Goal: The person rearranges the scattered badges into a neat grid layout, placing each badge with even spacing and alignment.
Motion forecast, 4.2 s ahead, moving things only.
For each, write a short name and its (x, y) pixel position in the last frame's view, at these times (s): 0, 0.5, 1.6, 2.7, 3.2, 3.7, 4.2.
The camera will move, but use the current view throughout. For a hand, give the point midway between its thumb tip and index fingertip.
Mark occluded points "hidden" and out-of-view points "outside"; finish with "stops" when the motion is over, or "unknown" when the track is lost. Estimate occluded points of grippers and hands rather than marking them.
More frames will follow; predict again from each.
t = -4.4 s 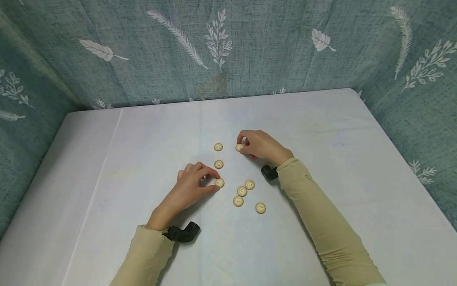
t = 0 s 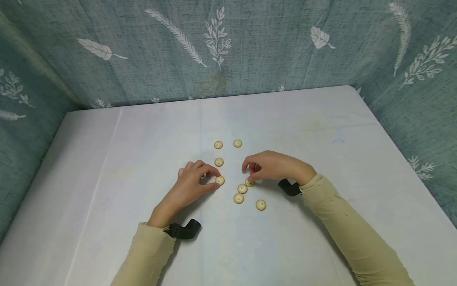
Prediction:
round cream badge: (250, 182) (249, 182) (249, 179) (246, 172) (246, 171) (244, 170) (244, 167)
right hand: (241, 176) (243, 181) (243, 179) (239, 172) (240, 172) (240, 170) (239, 167)

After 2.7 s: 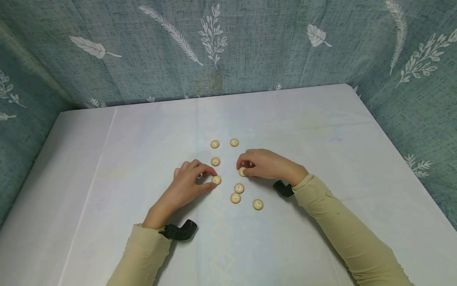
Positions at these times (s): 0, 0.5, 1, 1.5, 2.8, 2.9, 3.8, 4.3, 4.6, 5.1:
round cream badge: (243, 172) (242, 170) (241, 169) (241, 166) (238, 161) stops
right hand: (236, 171) (236, 172) (236, 169) (235, 167) (236, 169) (236, 169) (234, 162) stops

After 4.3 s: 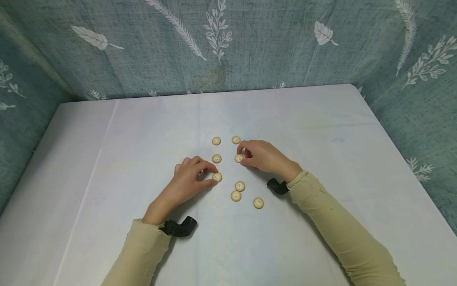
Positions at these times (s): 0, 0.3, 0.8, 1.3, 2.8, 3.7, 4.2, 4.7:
right hand: (234, 159) (233, 159) (234, 158) (234, 158) (234, 157) (234, 180) (231, 195) (233, 196)

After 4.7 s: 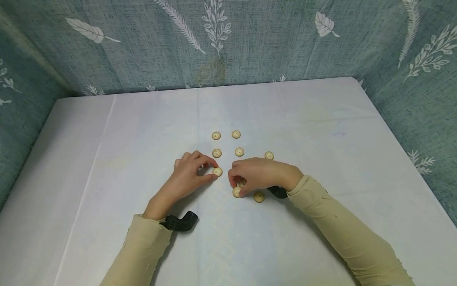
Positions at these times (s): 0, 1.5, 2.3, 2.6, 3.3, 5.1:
round cream badge: (237, 191) (251, 169) (250, 168) (248, 168) (246, 167) hidden
right hand: (234, 191) (246, 168) stops

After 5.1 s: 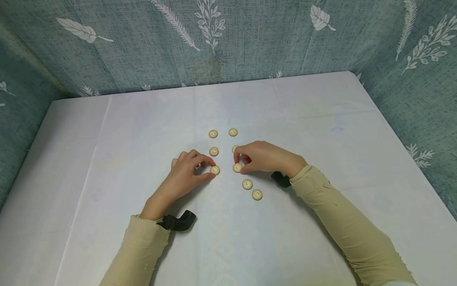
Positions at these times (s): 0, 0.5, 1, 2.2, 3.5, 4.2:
round cream badge: (247, 184) (247, 184) (247, 184) (247, 184) (249, 182) (253, 170)

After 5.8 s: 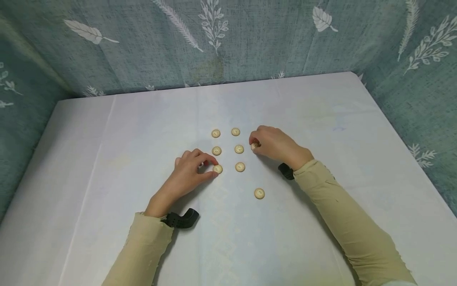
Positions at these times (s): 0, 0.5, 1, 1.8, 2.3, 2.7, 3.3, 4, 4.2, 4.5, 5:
round cream badge: (255, 146) (254, 140) (253, 135) (253, 134) stops
right hand: (247, 148) (246, 141) (245, 136) (247, 134) stops

